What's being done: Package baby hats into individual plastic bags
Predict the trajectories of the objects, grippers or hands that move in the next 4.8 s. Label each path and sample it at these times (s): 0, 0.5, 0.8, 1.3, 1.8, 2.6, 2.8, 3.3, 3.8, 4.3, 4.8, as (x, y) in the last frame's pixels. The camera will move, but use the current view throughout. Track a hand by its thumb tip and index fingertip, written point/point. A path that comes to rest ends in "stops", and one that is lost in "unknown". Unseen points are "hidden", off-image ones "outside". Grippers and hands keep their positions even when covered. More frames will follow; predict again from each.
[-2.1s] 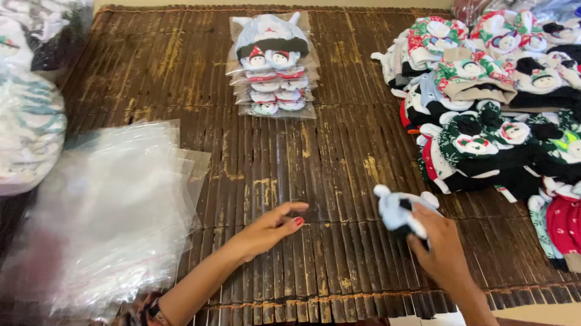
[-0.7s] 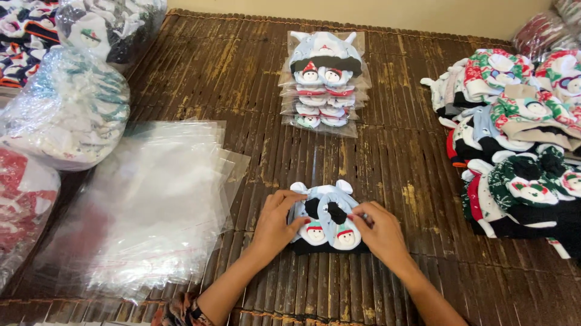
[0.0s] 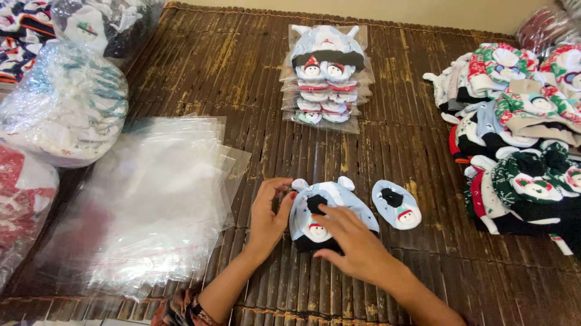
light blue snowman bootie: (315, 218) (370, 193) (381, 215) (375, 227) (379, 228) (333, 251) (333, 252) (330, 248) (323, 253) (326, 252) (336, 260)
left hand: (293, 197)/(291, 182) (320, 245)/(322, 231) (322, 232)/(322, 230) (320, 226)/(316, 225) (320, 222)/(320, 219) (306, 250)/(323, 227) (308, 248)/(325, 225) (305, 244)/(322, 225) (302, 245)/(319, 230) (313, 243)/(319, 230) (312, 247)/(319, 231)
right hand: (315, 255)/(314, 217) (400, 181)/(385, 185) (391, 204)/(385, 200) (372, 232)/(370, 210) (372, 236)/(375, 217) (351, 257)/(336, 238) (339, 257)/(333, 242) (336, 270)/(335, 263) (331, 264)/(326, 253) (328, 247)/(337, 237) (346, 240)/(343, 224)

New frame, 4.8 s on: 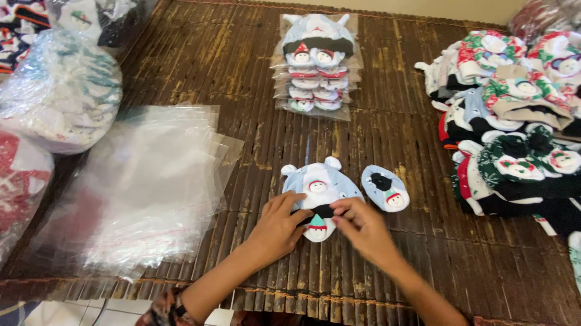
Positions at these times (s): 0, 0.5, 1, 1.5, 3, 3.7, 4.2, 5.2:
light blue snowman bootie: (385, 188) (377, 183) (344, 215) hidden (350, 228) hidden hidden (347, 233)
left hand: (302, 228)/(309, 213) (327, 218)/(337, 202) (330, 198)/(329, 198) (341, 208)/(342, 205) (314, 217)/(326, 214) (306, 228)/(311, 217) (299, 228)/(303, 227) (167, 200)/(163, 200)
right hand: (335, 222)/(332, 206) (384, 202)/(371, 191) (359, 236)/(342, 223) (347, 233)/(342, 218) (363, 221)/(364, 215) (327, 230)/(328, 227) (325, 234)/(327, 231) (372, 204)/(366, 197)

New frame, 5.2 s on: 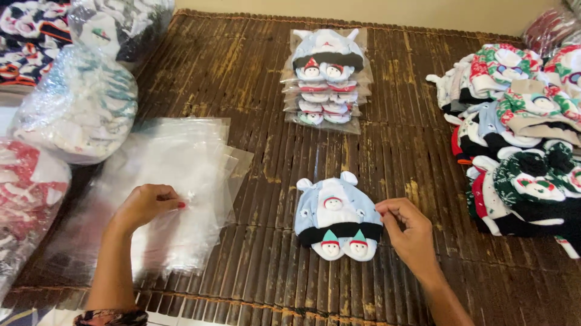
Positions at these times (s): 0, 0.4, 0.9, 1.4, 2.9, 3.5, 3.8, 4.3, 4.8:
light blue baby hat with ears and black brim: (338, 210) (338, 210) (338, 210) (338, 210) (350, 232) (344, 238) (346, 236) (346, 230) (349, 226)
light blue snowman bootie: (329, 246) (329, 246) (329, 246) (329, 246) (348, 284) (341, 277) (336, 276) (340, 270) (345, 266)
light blue snowman bootie: (360, 246) (360, 246) (360, 246) (360, 246) (386, 272) (380, 270) (377, 270) (373, 269) (374, 256)
clear plastic bag: (165, 195) (170, 195) (302, 178) (306, 173) (313, 176) (319, 173) (321, 177) (323, 181) (324, 182)
left hand: (180, 208)/(177, 207) (215, 167)/(207, 173) (347, 235)/(335, 192) (308, 203)/(309, 198) (321, 217)/(328, 207) (328, 209)/(341, 187) (344, 235)/(359, 213) (311, 227)/(330, 194) (327, 234)/(341, 206)
right hand: (385, 217)/(379, 210) (364, 222)/(358, 206) (350, 194)/(348, 201) (378, 192)/(389, 211) (378, 227)/(382, 209) (335, 239)/(338, 216) (332, 239)/(338, 219) (374, 237)/(368, 228) (367, 233)/(376, 219)

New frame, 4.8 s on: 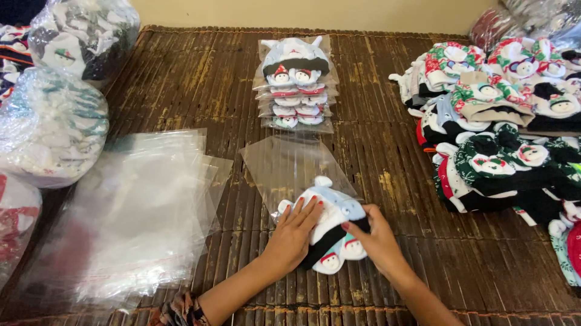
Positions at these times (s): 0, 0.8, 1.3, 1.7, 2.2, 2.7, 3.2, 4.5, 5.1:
light blue baby hat with ears and black brim: (329, 222) (322, 203) (323, 200) (332, 194) (317, 202) (307, 198) (304, 204) (326, 184) (325, 184)
light blue snowman bootie: (329, 262) (328, 243) (328, 239) (325, 234) (322, 227) (311, 229) (306, 241) (321, 220) (317, 219)
light blue snowman bootie: (354, 248) (350, 227) (344, 216) (358, 219) (343, 215) (328, 213) (323, 224) (346, 210) (345, 210)
clear plastic bag: (301, 183) (304, 184) (305, 185) (318, 190) (312, 202) (311, 205) (318, 225) (335, 212) (333, 211)
left hand: (309, 233)/(319, 203) (323, 232)/(323, 198) (320, 223)/(325, 197) (343, 245)/(348, 213) (349, 257)/(361, 234) (345, 265)/(363, 241) (349, 296)/(360, 258) (290, 206)/(285, 174) (289, 203)/(285, 176)
right hand: (347, 227)/(353, 213) (352, 225)/(347, 212) (328, 218)/(333, 205) (351, 216)/(347, 207) (342, 212)/(341, 199) (330, 213)/(330, 196) (328, 238)/(324, 218) (347, 236)/(354, 209) (328, 249)/(323, 235)

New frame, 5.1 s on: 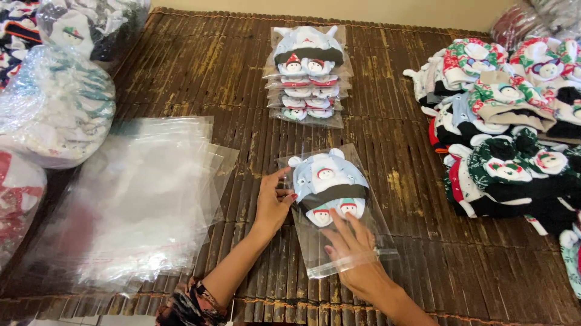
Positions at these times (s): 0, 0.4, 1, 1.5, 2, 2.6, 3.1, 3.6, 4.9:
light blue baby hat with ears and black brim: (330, 180) (327, 179) (323, 181) (321, 184) (329, 170) (323, 189) (326, 180) (392, 130) (372, 110)
light blue snowman bootie: (320, 216) (316, 213) (310, 215) (306, 215) (309, 184) (304, 219) (307, 210) (372, 156) (360, 130)
light blue snowman bootie: (350, 208) (346, 208) (340, 212) (336, 214) (344, 186) (335, 221) (336, 214) (394, 162) (383, 132)
clear plastic bag: (337, 208) (334, 208) (327, 210) (326, 213) (329, 180) (324, 198) (328, 190) (392, 136) (375, 116)
left hand: (292, 198)/(289, 170) (290, 197)/(287, 170) (296, 211)/(283, 181) (281, 222)/(270, 196) (280, 193)/(263, 154) (281, 225)/(266, 182) (287, 205)/(280, 171) (354, 150)/(366, 142) (344, 187)/(350, 177)
right hand: (330, 247)/(325, 232) (321, 254)/(322, 230) (379, 209)/(378, 216) (373, 220)/(371, 223) (378, 195)/(374, 196) (370, 232)/(366, 228) (363, 213)/(364, 194) (422, 164)/(421, 150) (472, 212)/(464, 163)

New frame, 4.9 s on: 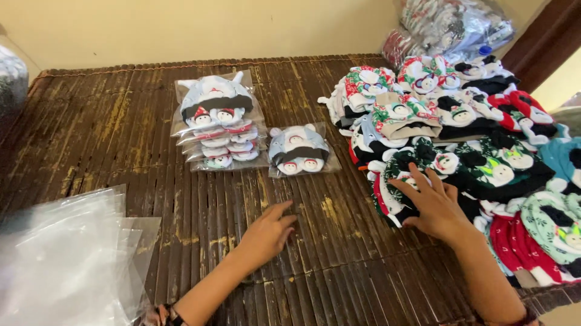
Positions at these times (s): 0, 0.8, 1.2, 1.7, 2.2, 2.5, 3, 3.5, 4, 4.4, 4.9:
dark green snowflake baby hat: (427, 177) (434, 164) (307, 258) (287, 265) (276, 259) (276, 259) (276, 259) (276, 259) (273, 252) (277, 240) (281, 242)
dark green bootie with white bear face: hidden (427, 164) (281, 270) (273, 266) (260, 258) (260, 258) (260, 258) (261, 261) (280, 254) (285, 226) (272, 280)
dark green bootie with white bear face: (439, 158) (439, 158) (439, 158) (439, 158) (432, 184) (414, 185) (319, 245) (322, 251) stops
left hand: (289, 229)/(294, 217) (299, 269)/(308, 249) (279, 249)/(275, 243) (259, 260)/(252, 225) (242, 245)/(235, 219) (235, 239)/(228, 218) (230, 235)/(221, 215) (248, 243)/(239, 218) (278, 286)/(263, 278) (258, 260)/(257, 262) (263, 252)/(265, 245)
right hand: (411, 225)/(393, 181) (451, 171)/(454, 153) (286, 316)/(270, 288) (300, 254)/(305, 245) (450, 208)/(435, 186) (415, 197)/(421, 198) (284, 249)/(289, 247) (279, 263)/(283, 252) (287, 282)/(282, 263) (298, 235)/(288, 228) (285, 296)/(269, 280)

